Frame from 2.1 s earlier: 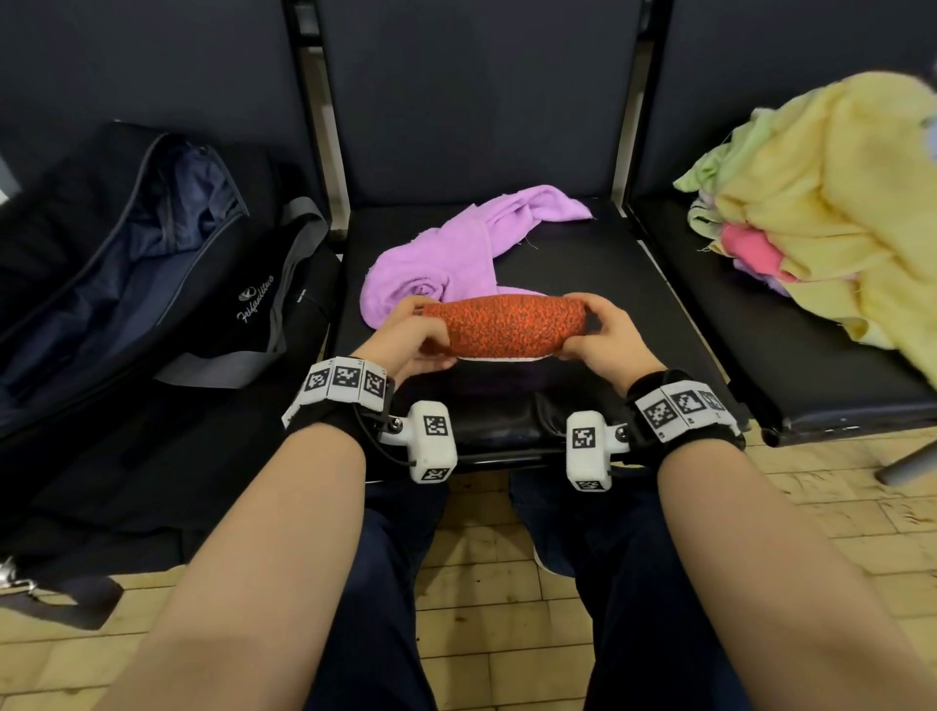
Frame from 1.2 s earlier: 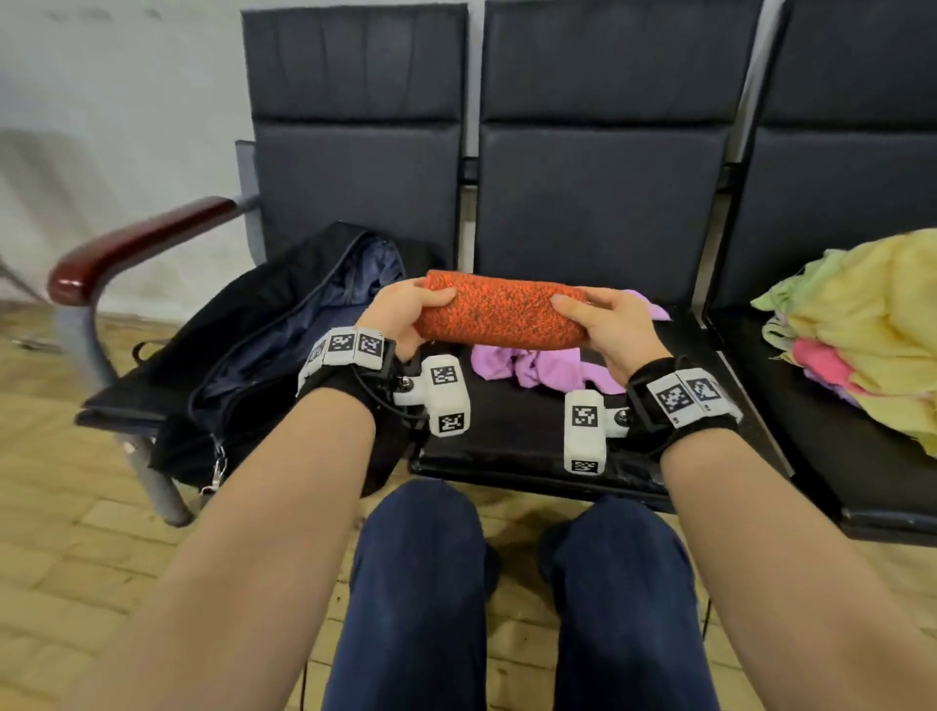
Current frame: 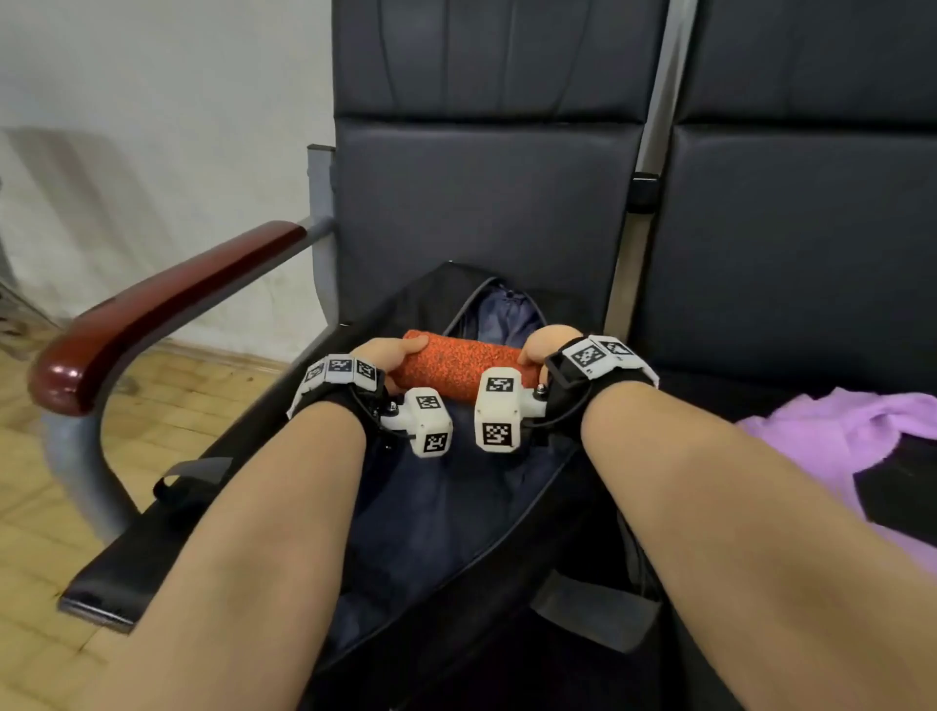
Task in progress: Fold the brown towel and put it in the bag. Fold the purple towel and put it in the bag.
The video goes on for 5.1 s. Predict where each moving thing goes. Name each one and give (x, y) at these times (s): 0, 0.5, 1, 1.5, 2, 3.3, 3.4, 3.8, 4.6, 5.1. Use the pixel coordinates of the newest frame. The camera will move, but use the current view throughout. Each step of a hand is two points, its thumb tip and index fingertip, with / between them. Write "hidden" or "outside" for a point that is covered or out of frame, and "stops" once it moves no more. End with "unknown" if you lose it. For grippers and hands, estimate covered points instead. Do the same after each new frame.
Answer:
rolled orange-brown towel: (464, 365) (469, 383) (466, 379) (466, 382) (467, 388) stops
purple towel: (842, 444) (842, 444) (842, 444) (842, 444) (842, 444) (842, 444) (842, 444) (809, 475) outside outside
left hand: (432, 338)/(412, 358) (429, 370)/(429, 369) (432, 369)/(419, 352) (431, 374)/(416, 354) (425, 377)/(423, 364) (844, 544)/(814, 509) (818, 532)/(783, 482) (770, 508)/(759, 494) outside outside
right hand: (508, 355)/(517, 360) (506, 363)/(515, 360) (495, 394)/(506, 361) (492, 400)/(511, 364) (519, 366)/(523, 360) outside outside (859, 544)/(886, 558) outside outside

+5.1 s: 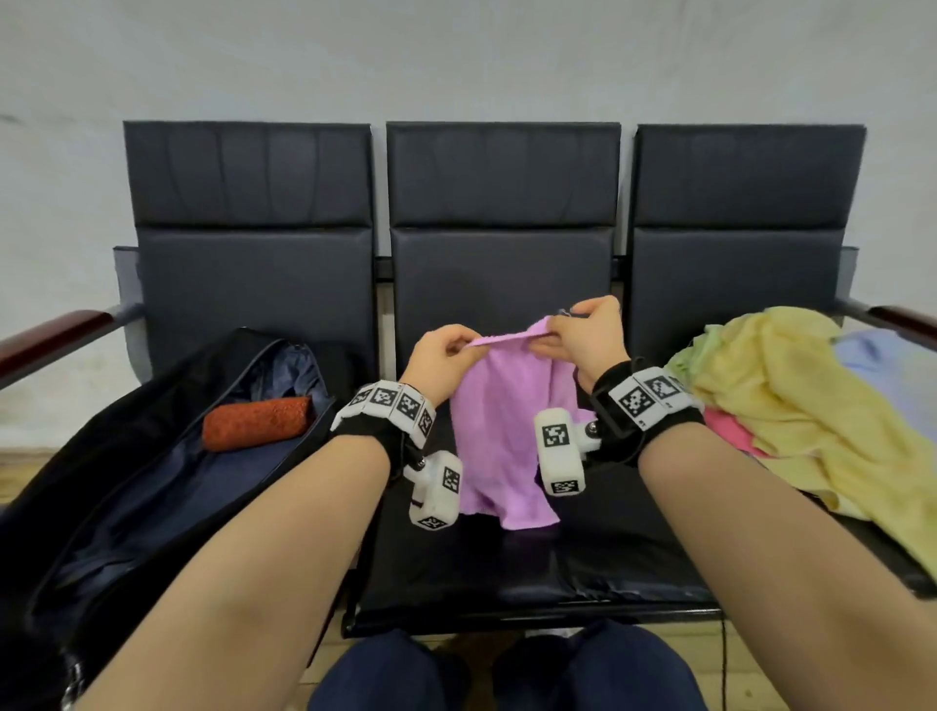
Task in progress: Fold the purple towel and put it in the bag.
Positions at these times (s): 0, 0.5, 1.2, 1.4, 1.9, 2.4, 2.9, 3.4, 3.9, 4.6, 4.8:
purple towel: (507, 422) (489, 438) (525, 429) (527, 429) (500, 417) (472, 427) (501, 433) (472, 427) (494, 450) (467, 411) (461, 411)
left hand: (482, 348)/(481, 346) (489, 349)/(487, 346) (516, 388)/(508, 385) (497, 390)/(474, 389) (430, 296)/(435, 299) (413, 301)/(418, 308) (480, 337)/(483, 340) (431, 305)/(425, 321) (487, 371)/(480, 376) (427, 286)/(429, 290) (448, 287)/(450, 289)
right hand: (554, 327)/(559, 312) (507, 353)/(505, 354) (536, 334)/(536, 335) (559, 333)/(557, 333) (552, 367)/(545, 363) (516, 363)/(531, 369) (506, 362)/(506, 365) (523, 378)/(527, 384) (502, 376)/(511, 377) (530, 396)/(524, 405) (520, 337)/(512, 298)

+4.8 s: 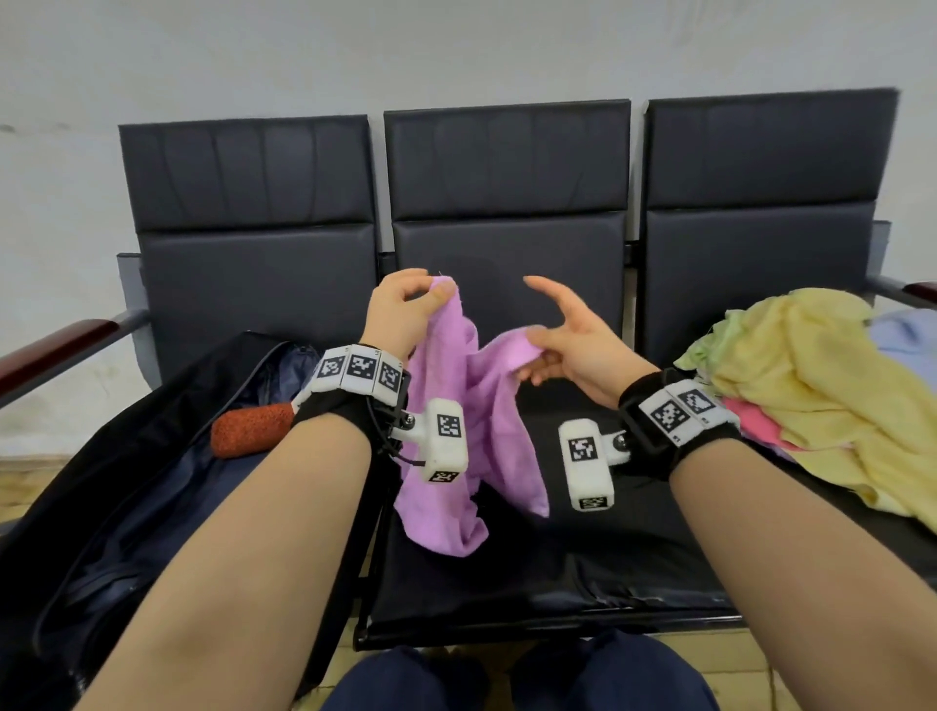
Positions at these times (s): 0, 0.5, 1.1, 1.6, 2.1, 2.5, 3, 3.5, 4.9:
purple towel: (468, 413) (516, 417) (516, 423) (508, 436) (495, 440) (495, 417) (492, 433) (499, 432) (554, 453)
left hand: (450, 284)/(451, 287) (475, 282)/(488, 288) (491, 297)/(507, 295) (487, 310)/(499, 307) (472, 309)/(484, 305) (400, 270)/(409, 269) (351, 310)/(355, 310) (361, 321)/(364, 320) (370, 274)/(363, 291)
right hand: (529, 336)/(518, 293) (505, 299)/(502, 302) (517, 295)/(509, 301) (508, 308)/(508, 309) (497, 349)/(488, 344) (583, 389)/(573, 402) (630, 374)/(625, 367) (674, 358)/(648, 358) (705, 272)/(702, 285)

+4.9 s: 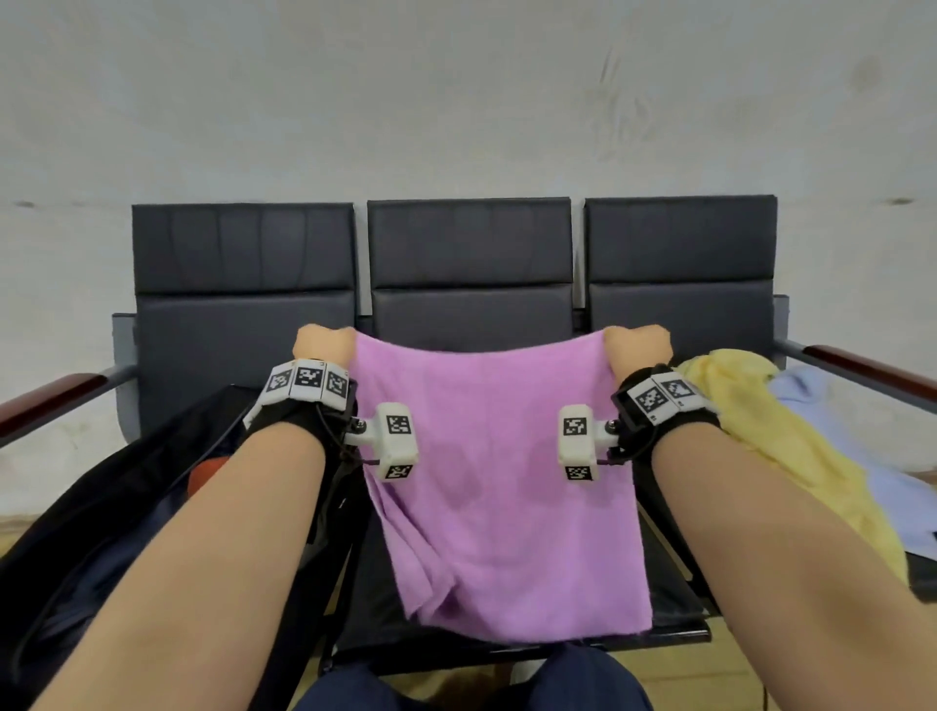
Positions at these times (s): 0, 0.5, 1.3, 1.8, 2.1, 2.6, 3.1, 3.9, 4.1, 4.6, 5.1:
purple towel: (501, 481) (472, 452) (471, 471) (471, 472) (465, 446) (470, 420) (508, 490) (483, 434) (483, 487) (484, 501) (486, 507)
left hand: (350, 332)/(344, 346) (466, 320)/(465, 330) (483, 357)/(477, 342) (461, 362)/(472, 352) (426, 332)/(441, 324) (383, 309)/(392, 301) (403, 290)/(400, 284) (434, 442)/(441, 429) (436, 537)/(444, 527) (443, 554)/(436, 560) (448, 563)/(447, 559)
right hand: (611, 333)/(613, 343) (486, 328)/(485, 336) (501, 374)/(461, 353) (479, 372)/(484, 350) (485, 393)/(495, 393) (522, 304)/(526, 304) (577, 298)/(627, 290) (527, 450)/(532, 438) (538, 544)/(533, 533) (533, 556)/(539, 555) (547, 554)/(547, 559)

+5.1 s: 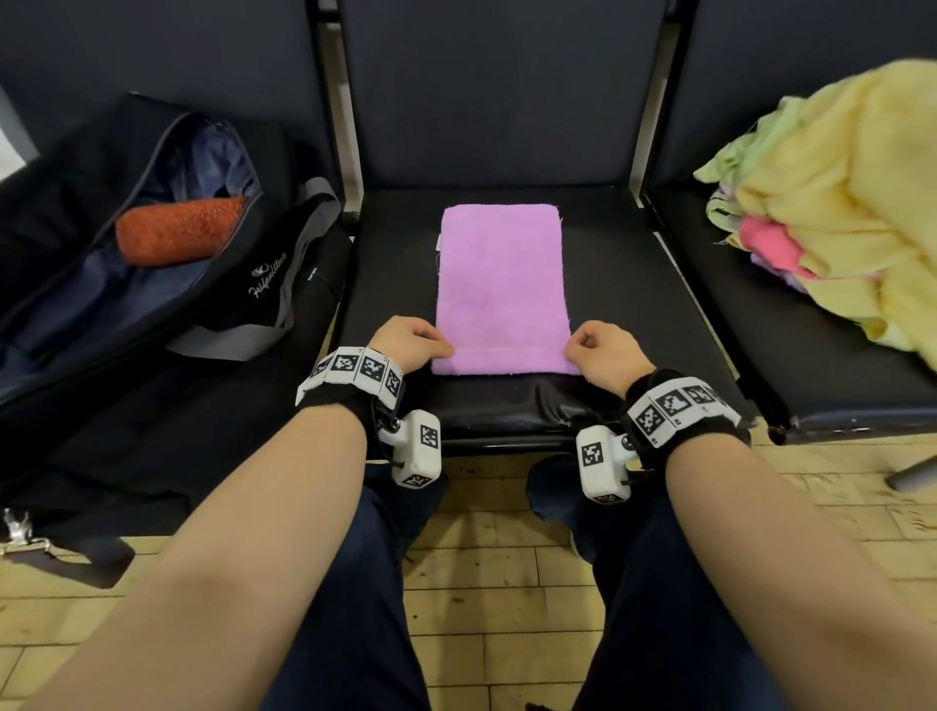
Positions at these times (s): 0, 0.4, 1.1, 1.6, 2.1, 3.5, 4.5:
purple towel: (502, 290) (502, 291) (501, 288) (503, 315) (503, 313) (508, 322) (508, 343)
left hand: (450, 351)/(449, 348) (441, 354)/(451, 346) (453, 358)/(458, 350) (452, 358)/(452, 352) (463, 383)/(468, 361) (459, 348)/(461, 325) (478, 360)/(459, 344)
right hand: (573, 348)/(571, 353) (576, 356)/(553, 354) (574, 356)/(558, 353) (578, 351)/(564, 346) (562, 383)/(554, 360) (573, 356)/(562, 332) (558, 362)/(558, 338)

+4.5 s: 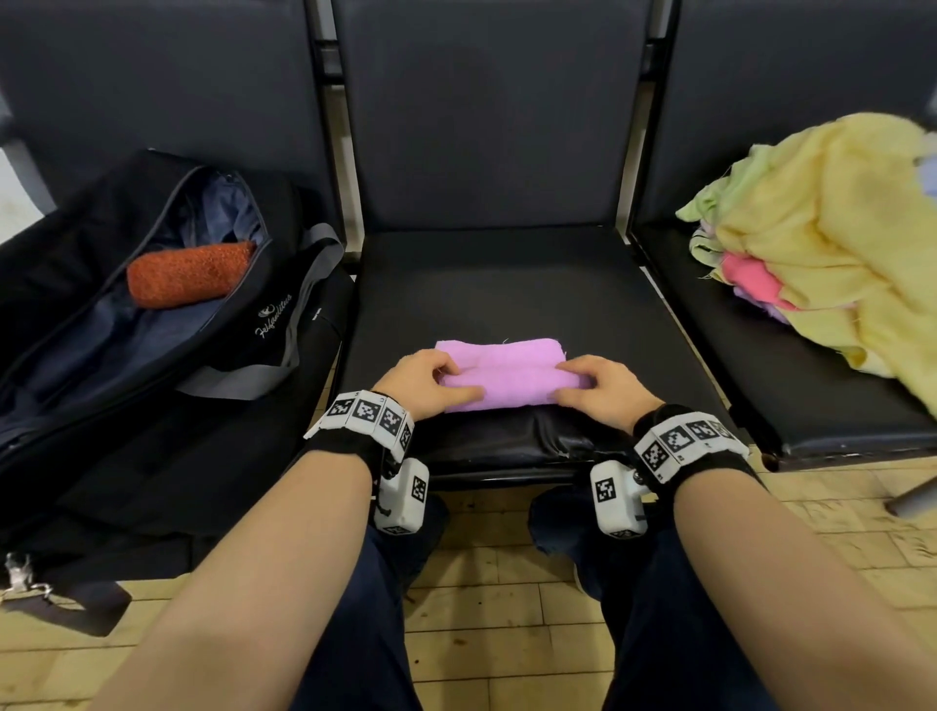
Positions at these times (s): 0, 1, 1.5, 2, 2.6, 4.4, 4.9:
purple towel: (507, 377) (511, 395) (510, 380) (502, 367) (454, 315) (166, 291) (192, 301)
left hand: (477, 394)/(459, 379) (457, 374)/(457, 374) (454, 415)/(455, 366) (444, 378)/(445, 356) (392, 304)/(367, 294) (107, 287)/(103, 279) (143, 302)/(131, 291)
right hand: (556, 394)/(555, 371) (554, 366)/(564, 366) (561, 405)/(557, 353) (557, 375)/(560, 349) (514, 308)/(526, 288) (216, 278)/(235, 262) (226, 290)/(254, 277)

